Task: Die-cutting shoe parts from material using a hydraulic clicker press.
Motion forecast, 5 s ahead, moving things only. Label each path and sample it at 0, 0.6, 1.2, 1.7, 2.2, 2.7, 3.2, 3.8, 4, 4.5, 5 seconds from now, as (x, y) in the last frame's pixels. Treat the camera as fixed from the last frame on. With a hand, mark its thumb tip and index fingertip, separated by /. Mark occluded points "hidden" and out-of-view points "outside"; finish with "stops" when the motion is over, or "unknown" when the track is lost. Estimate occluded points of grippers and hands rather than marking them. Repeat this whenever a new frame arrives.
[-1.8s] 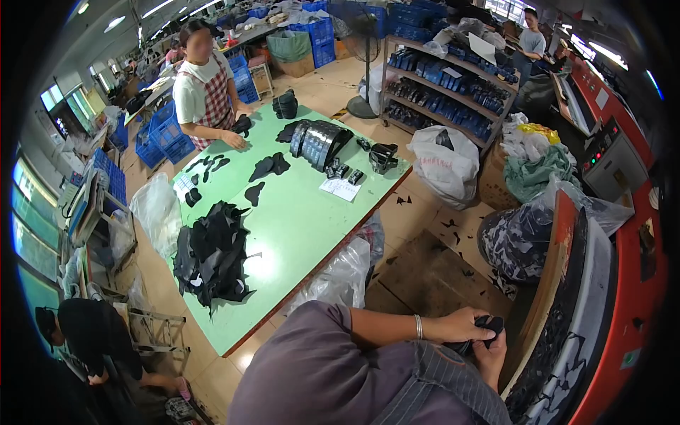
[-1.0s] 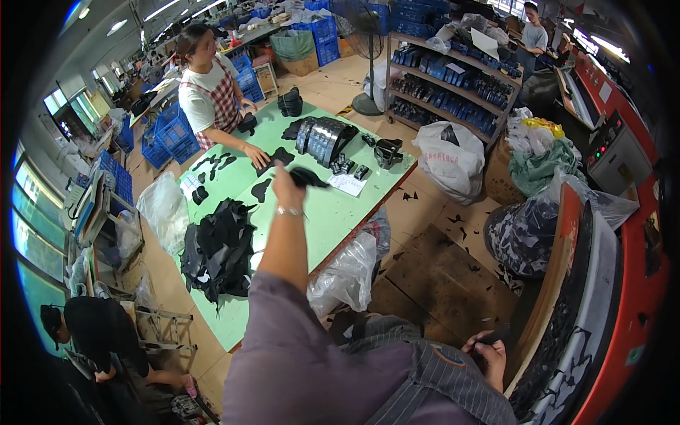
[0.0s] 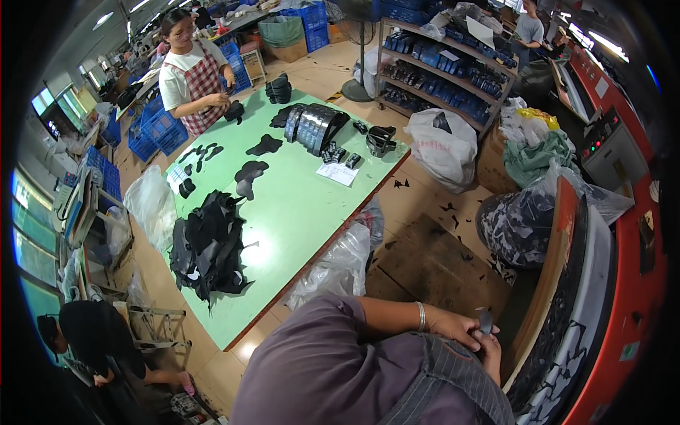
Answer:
small stack of black oblong cut pieces: (486, 322) (465, 300) (306, 181) (306, 185) (315, 201) hidden hidden hidden hidden hidden hidden
lobed steel cutting die: hidden hidden hidden hidden hidden (492, 407) (492, 407) (492, 407) (492, 407) (494, 405) (562, 364)
black leather sheet with cutouts: (566, 363) (566, 363) (566, 363) (566, 363) (566, 363) (566, 363) (559, 404) (549, 392) (546, 386) (538, 385) (538, 385)
left hand: (480, 347)/(497, 334) (472, 282)/(475, 300) (301, 172)/(305, 164) (300, 174)/(305, 168) (371, 239)/(369, 243) (554, 244)/(551, 245) (561, 347)/(570, 341) (556, 309)/(557, 310) (555, 303)/(558, 302) (564, 290)/(579, 285) (589, 297)/(592, 298)
right hand: (481, 335)/(474, 331) (475, 330)/(467, 332) (542, 370)/(542, 369) (526, 375)/(531, 372) (512, 374)/(519, 375) outside outside outside outside (489, 407)/(502, 414) (556, 369)/(572, 372)

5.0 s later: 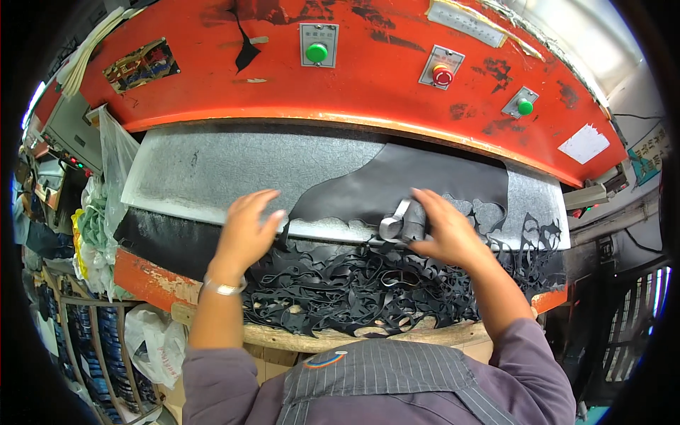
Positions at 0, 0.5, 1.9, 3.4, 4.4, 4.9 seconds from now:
lobed steel cutting die: (404, 222) (339, 195) (336, 193) (336, 212) (374, 180) (382, 185)
sliding press tray with pale cutting board: (345, 186) (345, 186) (345, 186) (358, 199) (354, 189) (354, 189)
left hand: (277, 217)/(272, 196) (297, 193)/(310, 167) (301, 186)/(323, 167) (343, 339)/(337, 335) (322, 197)/(319, 185) (354, 209)/(350, 184)
right hand: (417, 243)/(418, 190) (353, 222)/(355, 175) (360, 221)/(363, 187) (366, 347)/(367, 334) (377, 194)/(380, 161) (400, 176)/(405, 186)

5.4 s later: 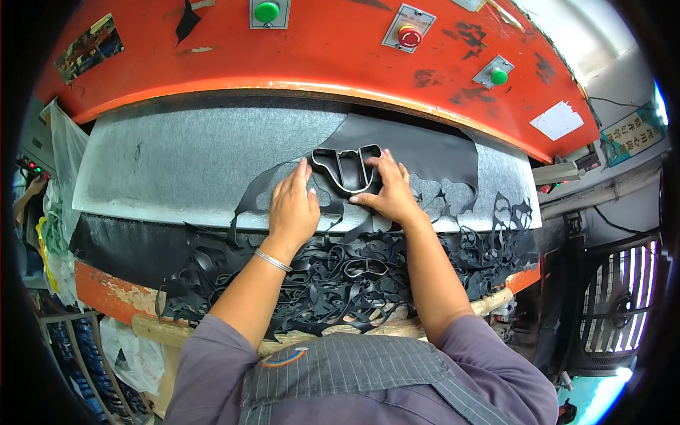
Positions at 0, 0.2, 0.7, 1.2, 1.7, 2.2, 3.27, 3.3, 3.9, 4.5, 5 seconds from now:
lobed steel cutting die: (347, 169) (338, 173) (341, 172) (340, 178) hidden hidden (386, 148) (385, 148) (393, 161) stops
sliding press tray with pale cutting board: (313, 170) (313, 170) (313, 170) (313, 170) (313, 170) (324, 183) (340, 181) stops
left hand: (308, 192)/(299, 160) (305, 194)/(295, 161) (308, 198)/(295, 162) (280, 167)/(277, 153) (295, 290)/(282, 294) (320, 340)/(317, 335) (337, 241)/(335, 206) (337, 242)/(335, 207) (366, 216)/(362, 199) stops
right hand: (352, 199)/(370, 162) (343, 206)/(359, 176) (347, 206)/(362, 176) (439, 164)/(462, 138) (414, 275)/(433, 250) (341, 345)/(341, 332) (375, 159)/(397, 135) (378, 166)/(395, 134) (410, 183)/(393, 151) (396, 186)/(404, 164) (394, 194)/(412, 159)

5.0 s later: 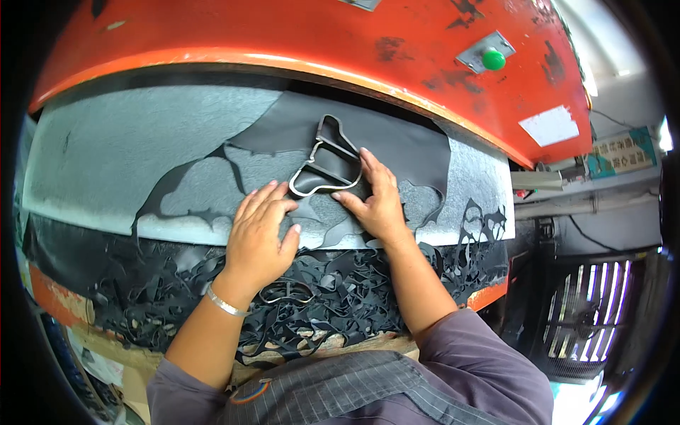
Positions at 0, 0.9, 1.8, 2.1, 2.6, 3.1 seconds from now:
left hand: (293, 228)/(290, 208) (302, 239)/(296, 223) (281, 219)/(275, 199) (271, 218)/(268, 193) (281, 226)/(277, 194) (278, 222)/(267, 195)
right hand: (335, 197)/(363, 152) (341, 212)/(371, 170) (346, 184)/(380, 144) (370, 178)/(386, 143) (354, 187)/(359, 147) (369, 186)/(383, 149)

